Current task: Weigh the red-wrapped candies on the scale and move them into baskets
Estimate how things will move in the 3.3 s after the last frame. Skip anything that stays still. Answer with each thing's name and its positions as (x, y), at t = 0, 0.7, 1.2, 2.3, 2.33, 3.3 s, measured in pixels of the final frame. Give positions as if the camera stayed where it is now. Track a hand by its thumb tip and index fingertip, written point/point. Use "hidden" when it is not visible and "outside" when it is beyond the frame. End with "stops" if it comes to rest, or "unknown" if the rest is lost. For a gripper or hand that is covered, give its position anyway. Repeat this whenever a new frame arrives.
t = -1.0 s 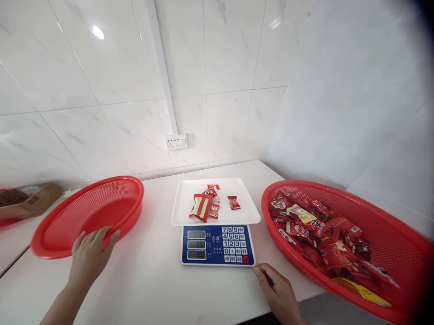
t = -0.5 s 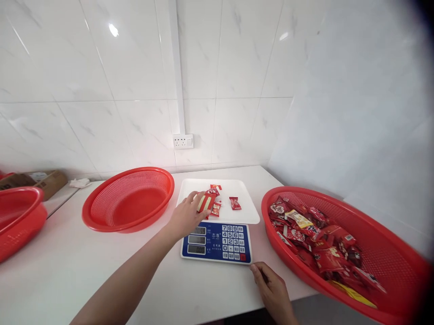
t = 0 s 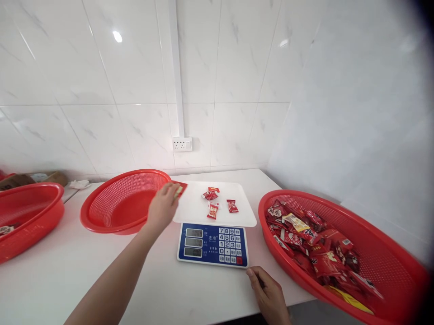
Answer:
red packet with gold stripes: (178, 190) (121, 206) stops
red candy packet with white ends: (210, 196) (213, 195) (210, 199) (128, 212) stops
left hand: (176, 196)/(179, 185) (207, 197)/(217, 197) (206, 203)/(216, 200) (223, 213)/(219, 203) (223, 213)/(220, 203) (221, 208)/(223, 202)

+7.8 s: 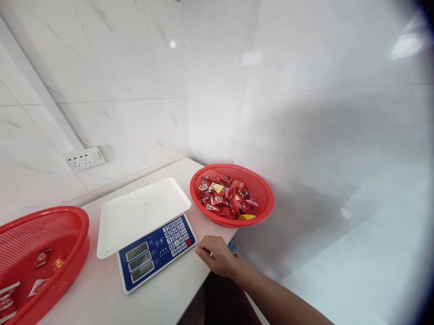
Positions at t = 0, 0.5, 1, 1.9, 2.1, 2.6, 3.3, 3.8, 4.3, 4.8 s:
red candy packet with white print: hidden hidden hidden hidden hidden (222, 186) (207, 180) (165, 197) (162, 213) (159, 233)
yellow and white candy packet: (216, 188) (216, 188) hidden hidden hidden hidden hidden hidden hidden (123, 247)
red packet with white circle: hidden hidden hidden hidden hidden hidden hidden hidden (133, 265) (119, 263)
right hand: (198, 246)/(199, 254) (221, 204)/(215, 186) unknown

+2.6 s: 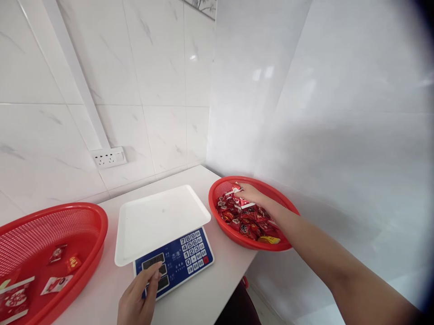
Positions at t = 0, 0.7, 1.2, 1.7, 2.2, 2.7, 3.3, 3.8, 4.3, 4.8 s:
red candy packet with white print: (243, 200) (229, 193) (185, 206) (182, 223) (179, 246) (176, 219) stops
yellow and white candy packet: hidden hidden hidden hidden (142, 255) (169, 264) (160, 222) stops
red packet with white circle: hidden hidden hidden (154, 280) (140, 276) (165, 289) (165, 279) (173, 288) (169, 280) (169, 278)
left hand: (158, 277)/(160, 267) (158, 277)/(162, 266) (149, 272)/(154, 263) (159, 268)/(158, 252) (131, 265)/(138, 263) (161, 274)/(166, 262) (165, 273)/(164, 274) (177, 285)/(177, 285) (168, 277)/(170, 270) (168, 275)/(170, 268)
right hand: (236, 194)/(232, 189) (222, 182)/(223, 184) (171, 197)/(174, 199) (160, 290)/(139, 277) (157, 249)/(154, 224) (168, 268)/(167, 272) (169, 273)/(166, 260) (179, 298)/(181, 295) (262, 231)/(251, 211) (255, 205)/(246, 198)

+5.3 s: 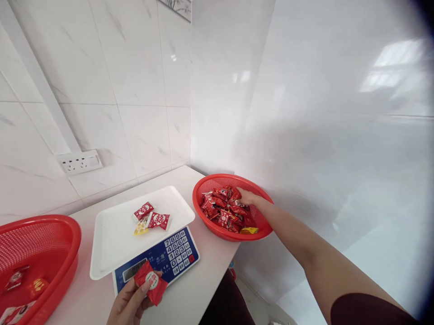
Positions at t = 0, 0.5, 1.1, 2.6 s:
red packet with white circle: (151, 282) (150, 282) (152, 287) (210, 255)
dark red packet with gold print: hidden (234, 187) (164, 209) (164, 208)
left hand: (150, 279)/(152, 272) (149, 277)/(154, 272) (151, 280)/(156, 279) (176, 294)/(175, 310)

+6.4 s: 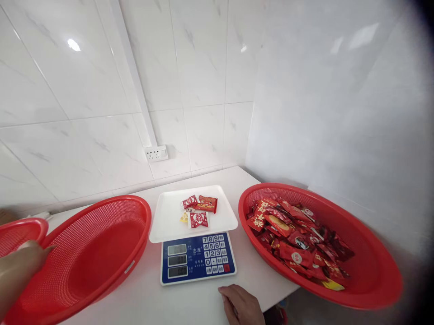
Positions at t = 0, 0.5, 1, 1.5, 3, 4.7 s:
red candy packet with white print: (199, 219) (199, 219) (207, 239) (201, 289) (125, 231) (125, 231)
yellow and white candy packet: (185, 218) (185, 218) (185, 218) (185, 218) (185, 223) (100, 252)
dark red packet with gold print: (207, 204) (207, 204) (207, 204) (207, 204) (207, 204) (176, 203)
right hand: (227, 295)/(218, 292) (225, 296)/(217, 292) (225, 287)/(222, 270) (212, 279)/(206, 294) unknown

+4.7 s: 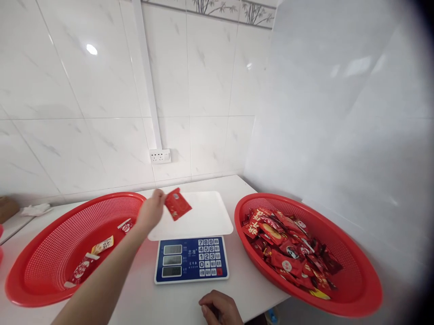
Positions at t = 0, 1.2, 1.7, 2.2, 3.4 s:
dark red packet with gold print: (177, 204) hidden hidden hidden (83, 244)
red candy with black and white picture: hidden hidden hidden (307, 212) (212, 216)

